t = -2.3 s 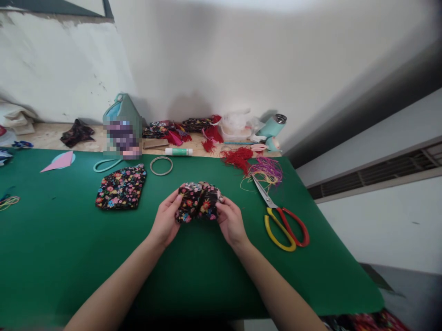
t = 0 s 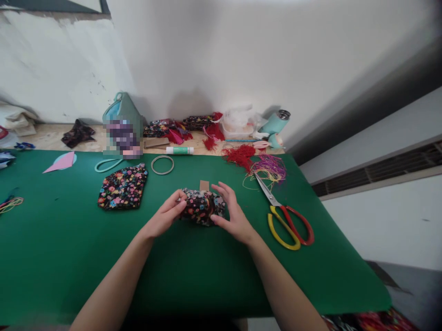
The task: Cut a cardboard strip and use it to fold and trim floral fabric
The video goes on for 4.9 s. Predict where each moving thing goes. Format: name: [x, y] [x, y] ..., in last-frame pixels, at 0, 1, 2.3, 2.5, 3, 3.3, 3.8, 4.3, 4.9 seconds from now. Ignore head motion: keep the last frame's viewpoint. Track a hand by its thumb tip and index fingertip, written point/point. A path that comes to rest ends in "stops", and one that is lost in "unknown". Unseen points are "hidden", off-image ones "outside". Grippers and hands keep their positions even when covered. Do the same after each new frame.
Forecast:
black floral fabric piece: [202, 207] [213, 217] [199, 208] [201, 210] [190, 216] [188, 212] [184, 211] [173, 209] [180, 205]
brown cardboard strip: [204, 186] [204, 186] [204, 186] [204, 186] [204, 186] [204, 186] [204, 186] [204, 186] [214, 196]
left hand: [187, 200]/[182, 205] [171, 192]/[179, 205] [172, 200]/[180, 205] [181, 202]/[181, 198] [170, 200]/[172, 184] [164, 196]/[168, 186] [199, 223]/[196, 193] [184, 218]/[181, 189] [195, 228]/[199, 199]
right hand: [210, 215]/[217, 184] [234, 214]/[220, 197] [222, 198]/[223, 180] [226, 196]/[224, 182] [214, 212]/[209, 195] [212, 209]/[206, 193] [212, 206]/[210, 189] [208, 210]/[204, 190] [214, 209]/[216, 183]

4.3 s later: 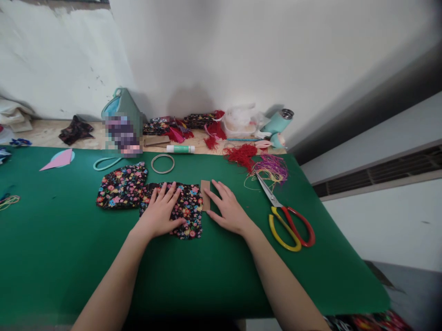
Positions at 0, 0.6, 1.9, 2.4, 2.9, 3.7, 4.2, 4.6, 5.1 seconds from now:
brown cardboard strip: [205, 195] [216, 197] [210, 202] [204, 203] [205, 204] stops
left hand: [184, 218]/[182, 189] [195, 228]/[200, 199] [196, 225]/[192, 190] unknown
right hand: [208, 210]/[205, 190] [214, 209]/[217, 183] [210, 216]/[213, 182] [205, 220]/[208, 183] stops

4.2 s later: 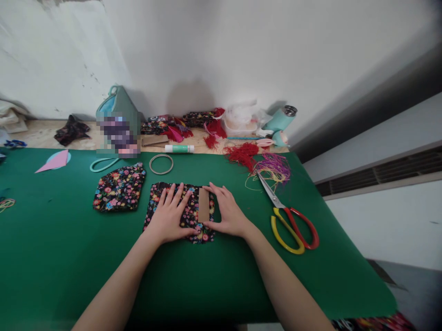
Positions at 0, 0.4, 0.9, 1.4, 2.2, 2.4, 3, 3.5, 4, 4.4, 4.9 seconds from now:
brown cardboard strip: [204, 205] [205, 205] [207, 205] [206, 205] [206, 207] [207, 207] [208, 204] [214, 198] [204, 206] stops
right hand: [205, 222]/[208, 183] [206, 222]/[208, 183] [207, 222]/[210, 183] [207, 222]/[211, 184] [206, 224]/[209, 185] [206, 224]/[207, 185] [206, 220]/[211, 182] [209, 213]/[222, 176] [204, 223]/[212, 181] [204, 224]/[211, 182] [204, 225]/[207, 185]

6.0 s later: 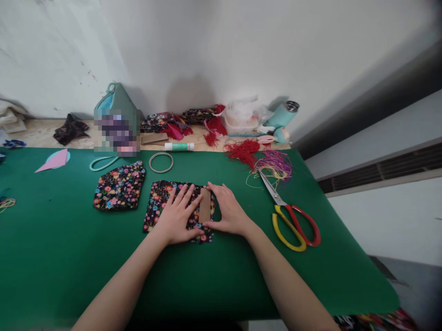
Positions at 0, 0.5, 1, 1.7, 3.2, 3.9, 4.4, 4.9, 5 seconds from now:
right hand: [204, 223]/[207, 183] [204, 223]/[205, 185] [204, 223]/[206, 184] [204, 221]/[211, 181] [205, 222]/[204, 187] [206, 224]/[202, 192] [206, 224]/[205, 187] stops

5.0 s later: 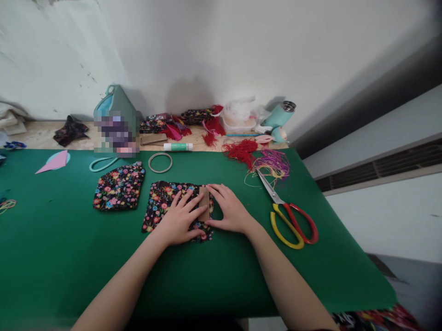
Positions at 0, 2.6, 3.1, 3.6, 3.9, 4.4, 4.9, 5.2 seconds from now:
scissors with red and yellow handles: [281, 205] hidden [279, 243] [271, 236] [262, 231] [258, 229] stops

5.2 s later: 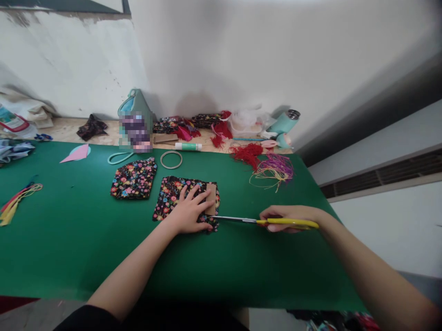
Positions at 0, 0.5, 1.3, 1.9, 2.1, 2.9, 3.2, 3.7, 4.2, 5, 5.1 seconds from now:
scissors with red and yellow handles: [264, 222] [261, 221] [261, 222] [258, 221] [257, 220] [256, 222] [254, 221] [254, 222] [265, 226] [297, 225] [297, 225]
right hand: [265, 230]/[265, 229] [263, 228]/[261, 229] [260, 227]/[267, 231] [257, 225]/[266, 228] [256, 224]/[266, 227] [253, 225]/[267, 231] [252, 224]/[265, 230] [254, 225]/[266, 232] [263, 231]/[280, 236] [299, 237]/[306, 232] [299, 236]/[305, 229]

